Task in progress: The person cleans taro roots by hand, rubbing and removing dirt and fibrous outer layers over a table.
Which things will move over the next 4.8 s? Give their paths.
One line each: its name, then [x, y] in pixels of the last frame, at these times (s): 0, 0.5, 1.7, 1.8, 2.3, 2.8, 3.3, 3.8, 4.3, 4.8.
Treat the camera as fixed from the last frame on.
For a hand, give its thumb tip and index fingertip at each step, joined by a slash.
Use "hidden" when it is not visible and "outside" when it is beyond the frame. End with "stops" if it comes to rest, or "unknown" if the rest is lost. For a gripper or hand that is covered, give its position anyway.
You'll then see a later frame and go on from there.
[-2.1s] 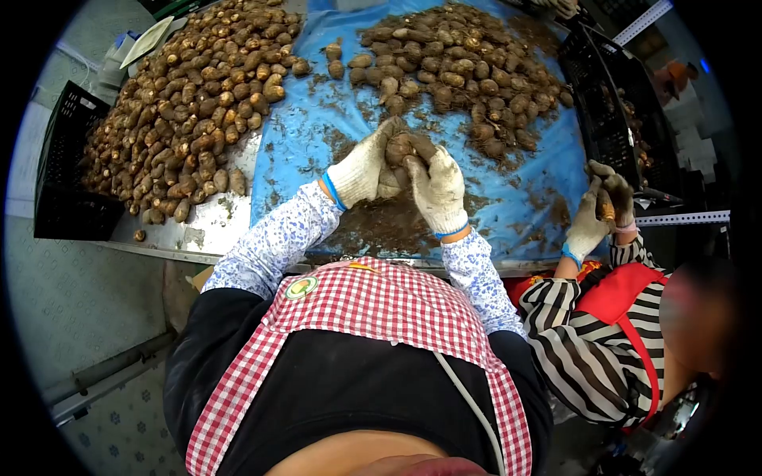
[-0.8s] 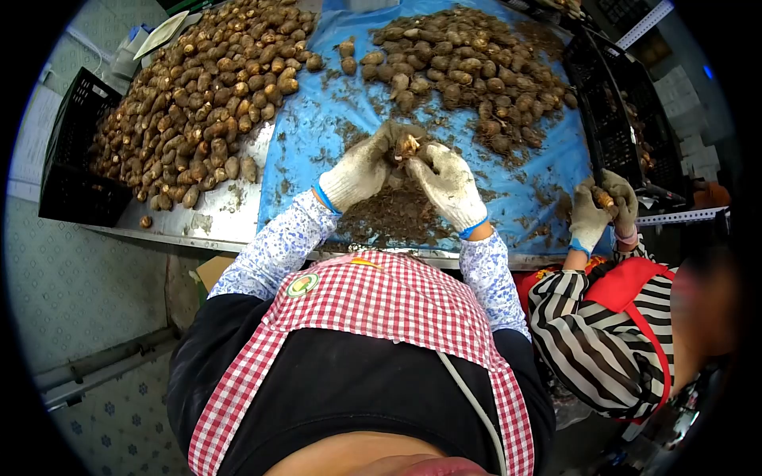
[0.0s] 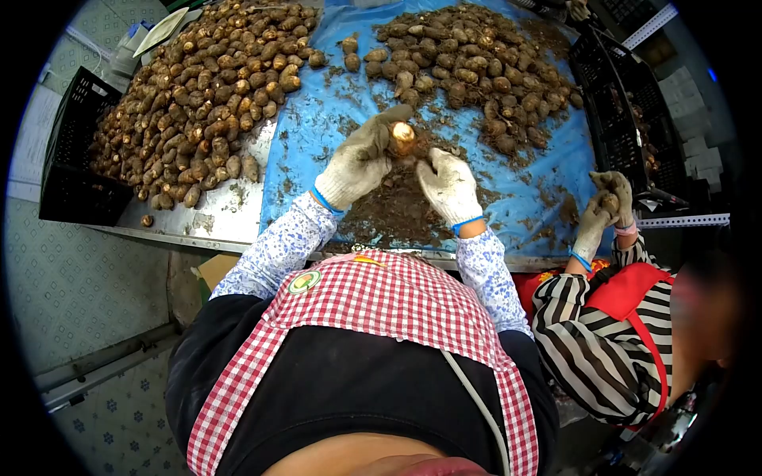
large round taro root: [402, 138] [403, 143] [412, 151] [409, 149] [402, 147] [400, 175] [410, 182] [415, 187] [406, 160] [406, 153]
left hand: [381, 136]/[404, 112] [386, 136]/[411, 120] [402, 143]/[421, 127] [401, 141]/[418, 127] [389, 138]/[412, 125] [394, 197]/[418, 148] [418, 187]/[418, 142] [420, 196]/[424, 139] [403, 159]/[415, 139] [398, 155]/[413, 133]
right hand: [422, 159]/[427, 160] [425, 152]/[432, 152] [449, 144]/[452, 140] [443, 146]/[450, 138] [447, 157]/[454, 155] [432, 162]/[437, 167] [435, 157]/[435, 158] [433, 160]/[442, 162] [423, 169]/[427, 172] [422, 156]/[426, 146]

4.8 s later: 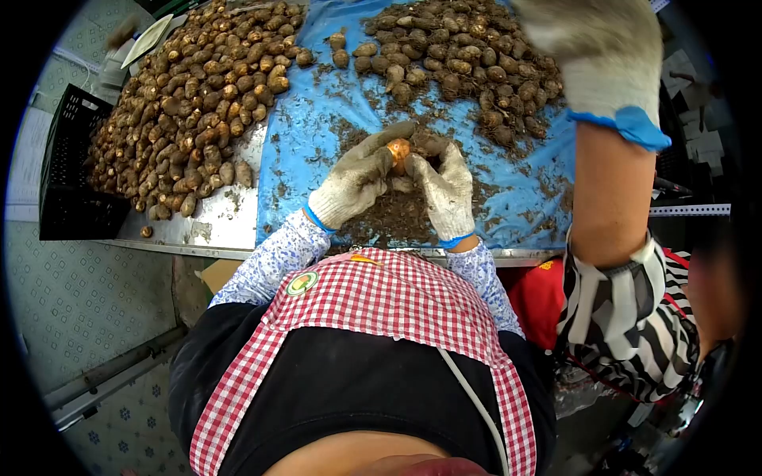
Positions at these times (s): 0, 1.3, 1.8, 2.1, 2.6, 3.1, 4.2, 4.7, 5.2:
large round taro root: [398, 154] [389, 156] [395, 157] [385, 159] [381, 163] [349, 175] [377, 165] [379, 177] [364, 176]
left hand: [389, 157]/[405, 131] [392, 154]/[402, 137] [382, 143]/[395, 132] [369, 145]/[391, 143] [375, 188]/[371, 150] [330, 158]/[343, 158] [366, 167]/[383, 160] [381, 184]/[388, 162] [346, 157]/[381, 159]
right hand: [414, 155]/[419, 144] [408, 174]/[419, 173] [398, 171]/[408, 168] [436, 150]/[430, 150] [421, 157]/[423, 145] [357, 179]/[358, 176] [378, 182]/[392, 180] [389, 191]/[401, 185] [398, 181]/[410, 178]

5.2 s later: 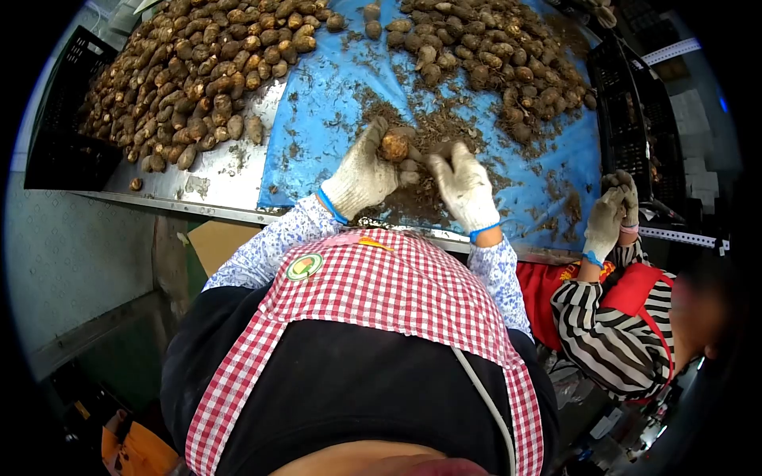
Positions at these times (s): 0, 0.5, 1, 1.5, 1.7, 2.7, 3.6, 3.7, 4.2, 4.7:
large round taro root: [394, 146] [402, 154] [403, 170] [413, 169] [410, 171] [436, 178] [489, 191] [499, 195] [557, 199] [570, 192]
left hand: [379, 124]/[415, 132] [398, 146]/[424, 142] [411, 196]/[418, 142] [419, 201]/[421, 146] [416, 198]/[421, 149] [445, 206]/[452, 158] [483, 210]/[502, 168] [498, 207]/[509, 178] [417, 152]/[421, 143] [336, 161]/[336, 153]
right hand: [430, 156]/[441, 156] [460, 148]/[456, 142] [455, 149]/[461, 150] [425, 183]/[433, 150] [425, 182]/[433, 150] [459, 177]/[463, 177] [475, 208]/[505, 177] [487, 208]/[516, 181] [540, 202]/[573, 183] [569, 197]/[578, 179]

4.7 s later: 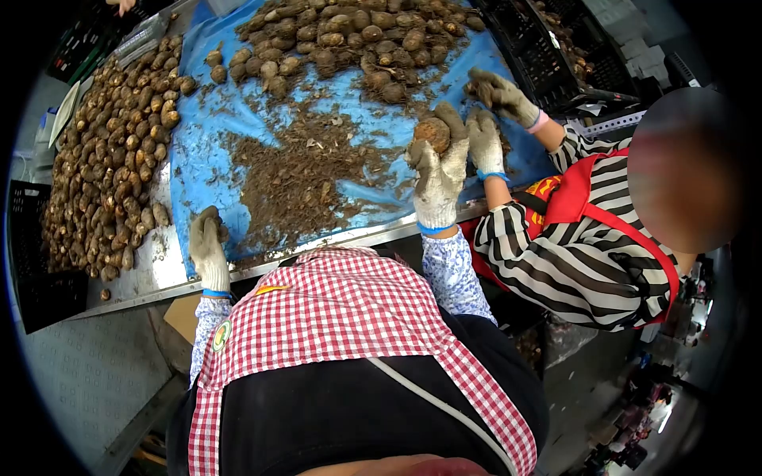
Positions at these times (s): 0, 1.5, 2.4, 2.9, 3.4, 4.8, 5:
large round taro root: [431, 134] [461, 131] [464, 127] [469, 129] [476, 124] hidden hidden
left hand: [209, 219]/[212, 210] [219, 223]/[218, 215] [219, 222]/[218, 214] [215, 223]/[214, 217] [219, 222]/[218, 215] [253, 78]/[250, 83] [276, 61]/[263, 66]
right hand: [427, 142]/[438, 114] [450, 149]/[455, 134] [457, 141]/[463, 127] [463, 141]/[472, 128] [477, 133]/[484, 124] [289, 134]/[285, 124] [306, 142]/[300, 134]

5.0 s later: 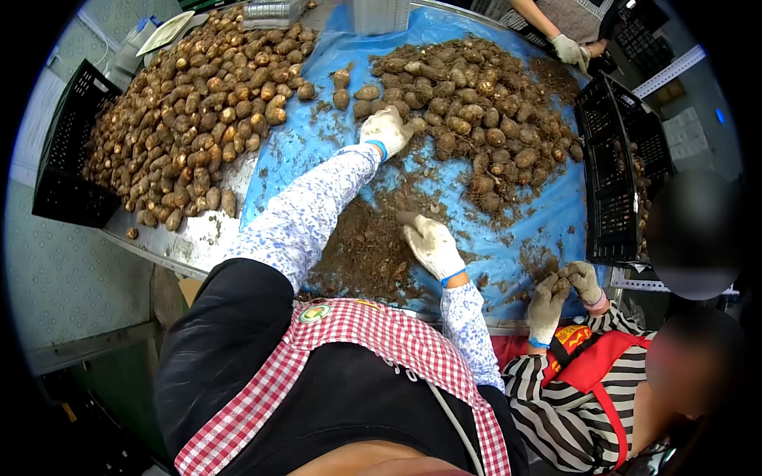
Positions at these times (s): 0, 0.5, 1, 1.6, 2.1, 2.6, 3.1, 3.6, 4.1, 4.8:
tapered brown taro root: [399, 112] [383, 191] [400, 213] [382, 196] [370, 216] [398, 227] [406, 229] [388, 223] [399, 226] [398, 233]
left hand: [406, 124]/[390, 119] [381, 173]/[398, 177] [396, 195]/[403, 180] [360, 190]/[384, 191] [362, 208]/[385, 224] [379, 213]/[399, 219] [399, 244]/[407, 224] [371, 209]/[389, 214] [381, 210]/[403, 215] [386, 216]/[407, 234]
right hand: [409, 227]/[405, 215] [392, 191]/[397, 174] [417, 200]/[397, 201] [407, 211]/[401, 201] [405, 233]/[410, 226] [416, 225]/[414, 211] [390, 254]/[406, 244] [382, 260]/[390, 260] [385, 257]/[408, 251] [420, 247]/[428, 232]

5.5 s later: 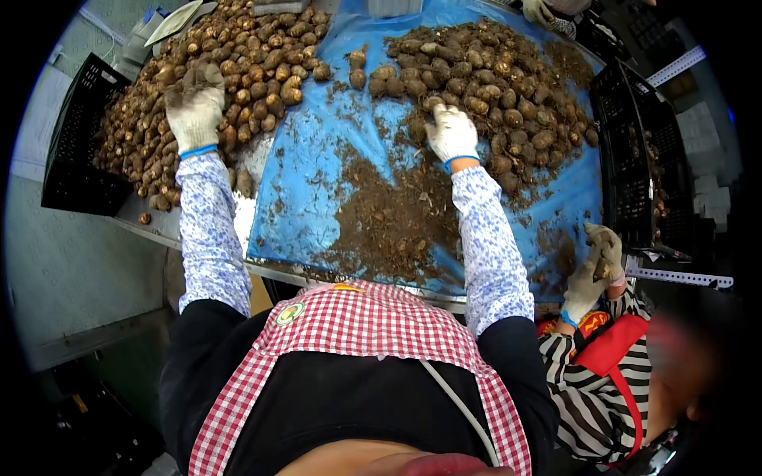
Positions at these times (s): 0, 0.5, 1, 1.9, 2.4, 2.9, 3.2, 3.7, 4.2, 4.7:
small muddy taro root: [432, 108] [418, 148] [401, 179] [406, 225] [395, 214] [418, 227] [398, 205] [411, 211] [415, 227] [416, 207]
left hand: [180, 83]/[200, 64] [406, 130]/[421, 148] [383, 158]/[410, 170] [404, 197]/[419, 202] [382, 178]/[409, 197] [406, 206]/[423, 203] [380, 183]/[402, 189] [408, 203]/[417, 185] [407, 211]/[424, 205] [403, 210]/[417, 189]
right hand: [428, 127]/[438, 116] [416, 148]/[426, 136] [432, 180]/[434, 166] [427, 224]/[428, 211] [418, 237]/[423, 231] [410, 224]/[413, 220] [428, 230]/[433, 225] [401, 221]/[421, 213] [413, 227]/[425, 221] [404, 214]/[422, 209]

